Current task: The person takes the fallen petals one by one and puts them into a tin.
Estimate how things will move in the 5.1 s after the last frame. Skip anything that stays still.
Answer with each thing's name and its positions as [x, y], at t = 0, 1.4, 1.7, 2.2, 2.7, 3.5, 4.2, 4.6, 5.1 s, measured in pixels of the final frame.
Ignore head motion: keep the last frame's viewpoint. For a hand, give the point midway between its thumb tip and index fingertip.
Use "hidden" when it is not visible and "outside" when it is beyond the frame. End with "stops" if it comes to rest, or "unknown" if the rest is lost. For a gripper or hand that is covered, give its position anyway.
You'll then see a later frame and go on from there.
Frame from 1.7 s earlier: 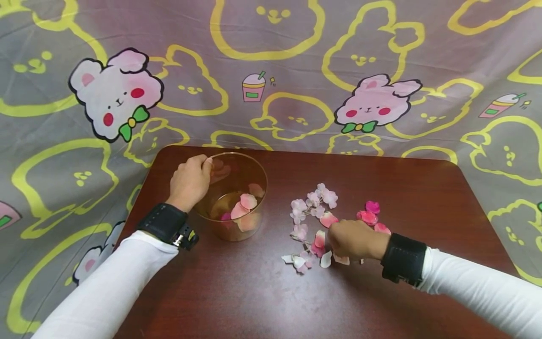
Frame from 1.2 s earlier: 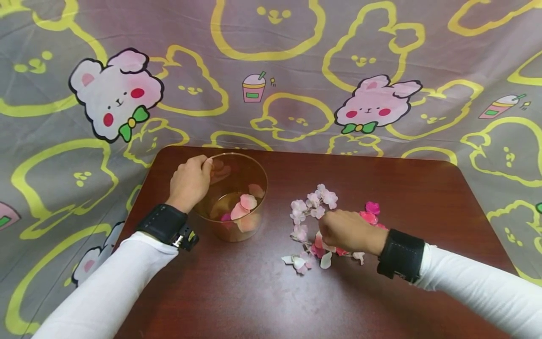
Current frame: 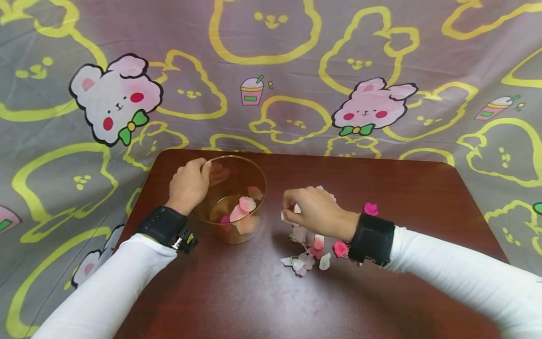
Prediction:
pale peach petal: [285, 217] [249, 199] [249, 223] stops
right hand: [273, 213] [239, 190] [242, 191] [256, 188] [272, 195] [296, 205] [312, 216] [314, 220] [314, 220]

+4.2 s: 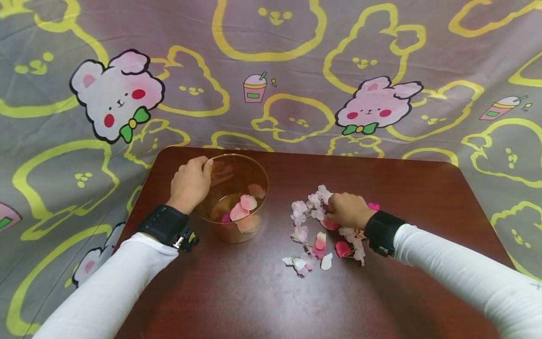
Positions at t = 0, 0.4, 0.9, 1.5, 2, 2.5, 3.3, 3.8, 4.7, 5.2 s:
pink petal with cream tip: [329, 223] [329, 223] [333, 225] [332, 222] [322, 212] [310, 203] [286, 183] [265, 184] [230, 232] [230, 232]
right hand: [314, 215] [316, 220] [316, 220] [316, 217] [310, 206] [297, 200] [278, 182] [258, 182] [244, 189] [253, 186]

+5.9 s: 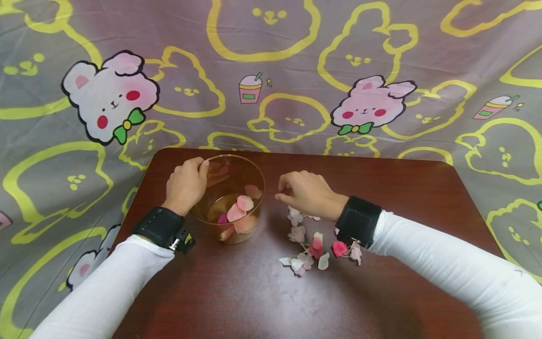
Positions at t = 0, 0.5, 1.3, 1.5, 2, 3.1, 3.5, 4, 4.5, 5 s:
right hand: [267, 195] [282, 212] [305, 234] [308, 236] [318, 242] [318, 244] [315, 238] [309, 226] [309, 216] [303, 210]

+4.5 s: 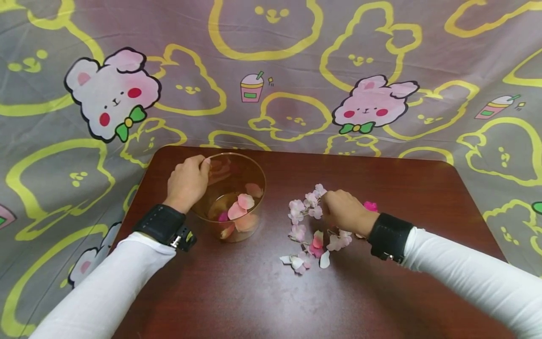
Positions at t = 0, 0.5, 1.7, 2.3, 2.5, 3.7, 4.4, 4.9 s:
red petal: hidden hidden [276, 186] [255, 182] [251, 187] [253, 219] stops
right hand: [310, 215] [303, 209] [267, 187] [249, 182] [246, 185] [261, 184] [289, 182] [315, 183]

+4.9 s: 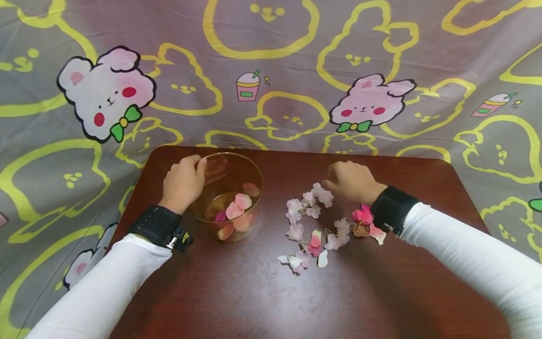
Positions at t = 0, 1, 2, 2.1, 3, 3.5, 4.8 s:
magenta petal: [366, 207] [366, 207] [368, 206] [368, 206] [355, 193] [338, 189] [283, 193]
right hand: [312, 182] [349, 196] [355, 206] [355, 206] [345, 190] [325, 190] [275, 192]

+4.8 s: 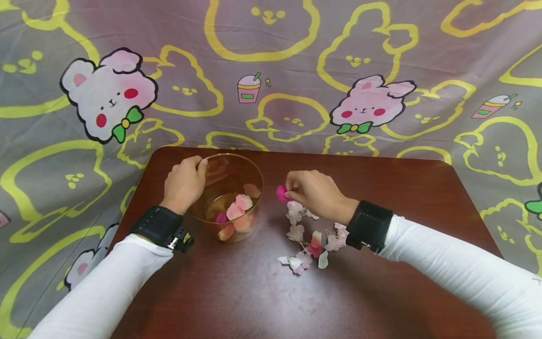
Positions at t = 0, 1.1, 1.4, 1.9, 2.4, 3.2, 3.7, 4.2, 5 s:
magenta petal: [283, 194] [249, 190] [251, 199] stops
right hand: [275, 193] [244, 192] [241, 191] [259, 190] [275, 196] [311, 194] [334, 201] [350, 209] [353, 213]

